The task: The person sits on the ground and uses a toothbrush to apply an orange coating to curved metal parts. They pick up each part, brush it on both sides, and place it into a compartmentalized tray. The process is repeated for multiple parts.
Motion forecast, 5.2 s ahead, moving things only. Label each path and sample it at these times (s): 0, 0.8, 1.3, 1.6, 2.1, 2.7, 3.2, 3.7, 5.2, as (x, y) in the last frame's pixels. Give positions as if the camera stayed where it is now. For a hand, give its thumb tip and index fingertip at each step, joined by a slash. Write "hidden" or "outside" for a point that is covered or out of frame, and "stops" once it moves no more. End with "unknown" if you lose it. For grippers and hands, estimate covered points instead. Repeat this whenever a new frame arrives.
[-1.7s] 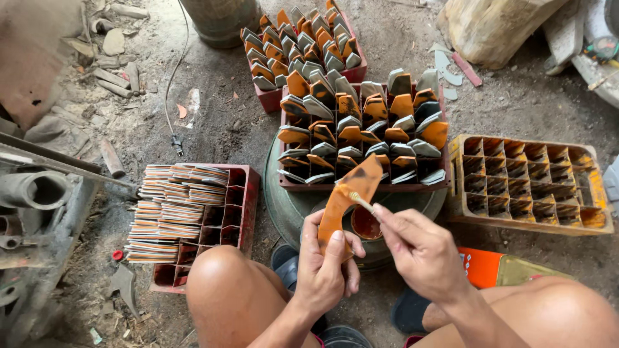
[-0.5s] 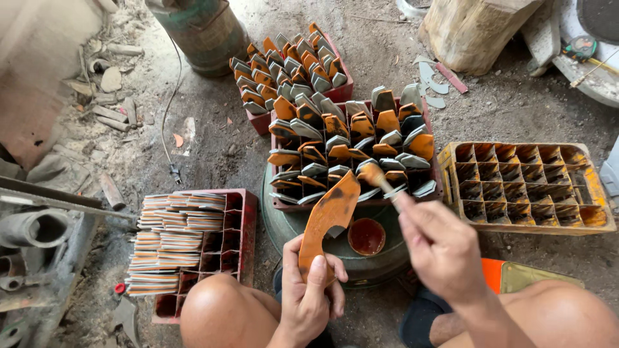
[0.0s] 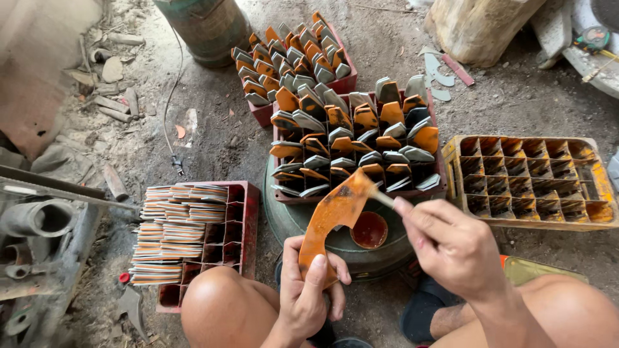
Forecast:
curved orange and black flat piece: (331, 215) (324, 214) (325, 214) (334, 222) (331, 226) (329, 227) (326, 221) (320, 203) (342, 231)
white and red toothbrush: (389, 201) (370, 242) (382, 216) (380, 213) (360, 232) (358, 234) (375, 208) (402, 201) (374, 237)
left hand: (318, 257)/(320, 241) (315, 252)/(317, 240) (315, 253)/(319, 243) (295, 267)/(325, 248) (274, 282)/(326, 251) (275, 287)/(326, 250) (278, 263)/(317, 249) (288, 247)/(298, 230) (334, 271)/(317, 254)
right hand: (411, 227)/(400, 206) (397, 260)/(379, 240) (400, 245)/(387, 223) (395, 243)/(382, 218) (382, 257)/(363, 239) (381, 258)/(361, 235) (383, 237)/(374, 210) (420, 223)/(414, 202) (395, 251)/(385, 233)

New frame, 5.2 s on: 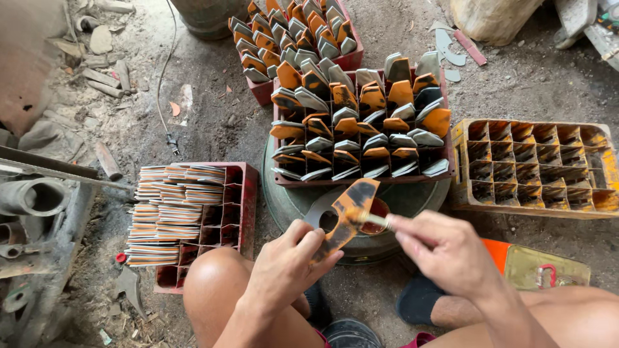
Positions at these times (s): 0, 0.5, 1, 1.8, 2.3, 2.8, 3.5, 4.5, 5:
curved orange and black flat piece: (348, 215) (341, 213) (347, 213) (345, 212) (333, 209) (329, 202) (330, 203) (356, 239) (352, 212)
white and red toothbrush: (381, 221) (398, 194) (413, 182) (387, 196) (355, 235) (339, 254) (334, 254) (350, 280) (403, 226)
left hand: (340, 256)/(322, 239) (332, 255)/(316, 234) (332, 256)/(320, 233) (330, 255)/(317, 234) (334, 257)/(290, 202) (306, 246)/(284, 199) (304, 247)/(286, 200) (327, 265)/(328, 231) (380, 271)/(375, 223)
right hand: (403, 236)/(393, 217) (416, 225)/(404, 201) (426, 204)/(422, 180) (395, 225)/(390, 200) (377, 254)/(363, 231) (364, 269)/(348, 246) (356, 270)/(339, 247) (359, 276)/(373, 265) (361, 251)/(380, 243)

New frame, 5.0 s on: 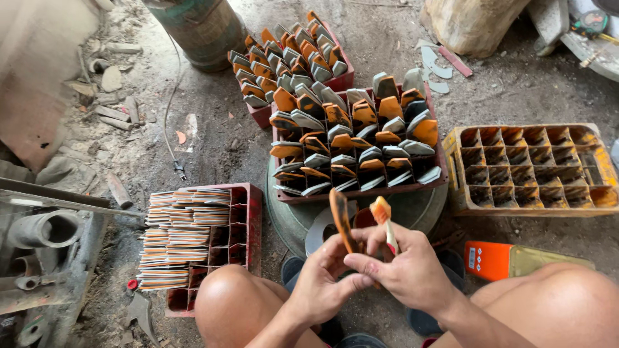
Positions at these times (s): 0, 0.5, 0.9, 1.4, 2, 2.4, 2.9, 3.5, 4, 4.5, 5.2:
curved orange and black flat piece: (341, 224) (307, 225) (302, 225) (318, 236) (337, 256) (337, 260) (336, 260) (324, 254) (328, 256) (339, 230) (345, 236)
white and red toothbrush: (390, 235) (372, 226) (375, 246) (382, 220) (358, 226) (359, 230) (354, 230) (375, 199) (348, 242) (383, 212) (370, 240)
left hand: (373, 281)/(366, 234) (326, 254)/(319, 228) (320, 252)/(314, 225) (316, 249)/(326, 227) (326, 283)/(348, 253) (328, 293)/(350, 263) (329, 296)/(349, 264) (321, 288)/(336, 254) (325, 293)/(345, 258) (318, 264)/(320, 235) (319, 264)/(326, 236)
right hand: (351, 262)/(370, 253) (386, 239)/(380, 225) (382, 255)/(378, 243) (395, 230)/(383, 221) (384, 233)/(368, 213) (386, 241)/(368, 223) (381, 243)/(368, 225) (388, 227)/(377, 203) (380, 249)/(365, 230) (409, 231)/(393, 213) (396, 247)/(377, 229)

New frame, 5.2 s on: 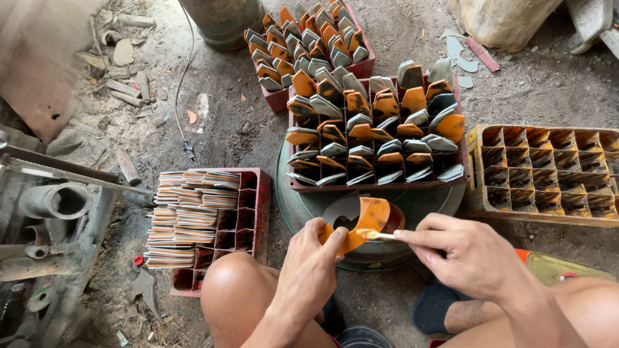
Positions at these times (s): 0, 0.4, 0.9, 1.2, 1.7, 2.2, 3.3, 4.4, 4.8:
curved orange and black flat piece: (362, 230) (364, 232) (371, 235) (370, 234) (353, 224) (349, 222) (387, 248) hidden hidden
white and red toothbrush: (389, 236) (396, 221) (404, 203) (405, 200) (387, 232) (405, 190) (471, 218) outside (618, 224)
left hand: (334, 257)/(343, 229) (333, 257)/(344, 230) (325, 261)/(347, 235) (326, 262)/(346, 236) (330, 253)/(335, 225) (324, 253)/(331, 225) (345, 273)/(339, 229) (438, 156)/(420, 129) (443, 155)/(422, 135)
right hand: (416, 245)/(396, 225) (418, 234)/(400, 217) (424, 224)/(411, 205) (423, 223)/(409, 203) (409, 242)/(395, 224) (421, 217)/(408, 198) (451, 224)/(413, 206) (602, 222)/(597, 199) (581, 220)/(576, 207)

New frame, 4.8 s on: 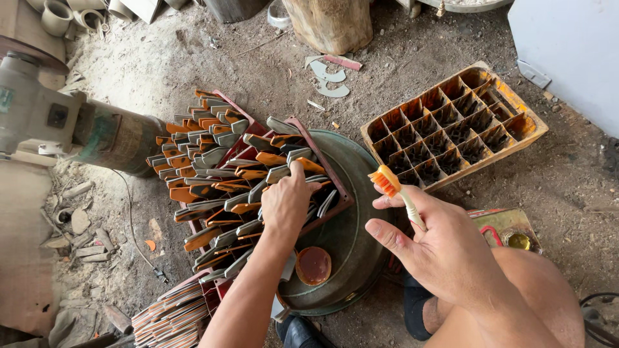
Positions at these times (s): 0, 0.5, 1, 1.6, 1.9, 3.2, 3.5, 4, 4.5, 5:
white and red toothbrush: (410, 208) (397, 210) (393, 214) (394, 214) (389, 216) (386, 215) (385, 216) (392, 218) (371, 228) (416, 158)
left hand: (320, 184)/(294, 178) (324, 190)/(299, 182) (312, 186)/(296, 181) (312, 187)/(294, 189) (318, 189)/(300, 189) (305, 192)/(299, 184) (301, 193)/(295, 170) (281, 303)/(268, 297) (286, 284)/(272, 279) (242, 302)/(230, 304)
right hand: (371, 226)/(384, 204) (360, 229)/(376, 205) (356, 233)/(370, 196) (361, 234)/(374, 209) (353, 234)/(368, 205) (351, 233)/(366, 211) (349, 236)/(368, 217) (368, 245)/(372, 210) (354, 256)/(357, 222) (389, 176)/(394, 174)

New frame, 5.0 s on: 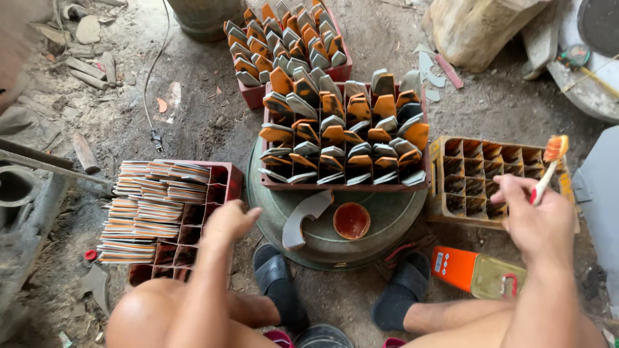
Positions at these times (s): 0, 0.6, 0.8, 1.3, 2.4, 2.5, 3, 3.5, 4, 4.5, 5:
white and red toothbrush: (545, 180) (452, 151) (495, 117) (453, 122) (538, 58) (539, 59) (502, 82) (494, 87) (529, 94) (617, 233) (587, 221)
red crate of upright orange and gray pieces: (345, 135) (345, 135) (345, 135) (350, 124) (439, 31) (444, 32) (427, 48) (423, 55) (430, 57) stops
empty yellow compartment crate: (498, 184) (498, 184) (498, 184) (498, 184) (498, 184) (498, 184) (498, 184) (498, 184) (498, 184) (507, 181) (489, 200)
left hand: (262, 209)/(241, 204) (241, 148)/(237, 149) (251, 132)/(251, 139) (270, 114)/(277, 123) outside/(376, 8) outside/(379, 9) outside/(368, 23) outside/(363, 27) outside/(364, 11) (475, 180)/(449, 160) (456, 195)/(441, 178)
right hand: (507, 180)/(501, 182) (433, 153)/(434, 161) (479, 128)/(473, 139) (442, 119)/(435, 128) (519, 66)/(508, 68) (518, 68)/(507, 71) (489, 85)/(478, 94) (483, 85)/(471, 97) (517, 87)/(505, 92) (588, 217)/(584, 222) (577, 222)/(581, 227)

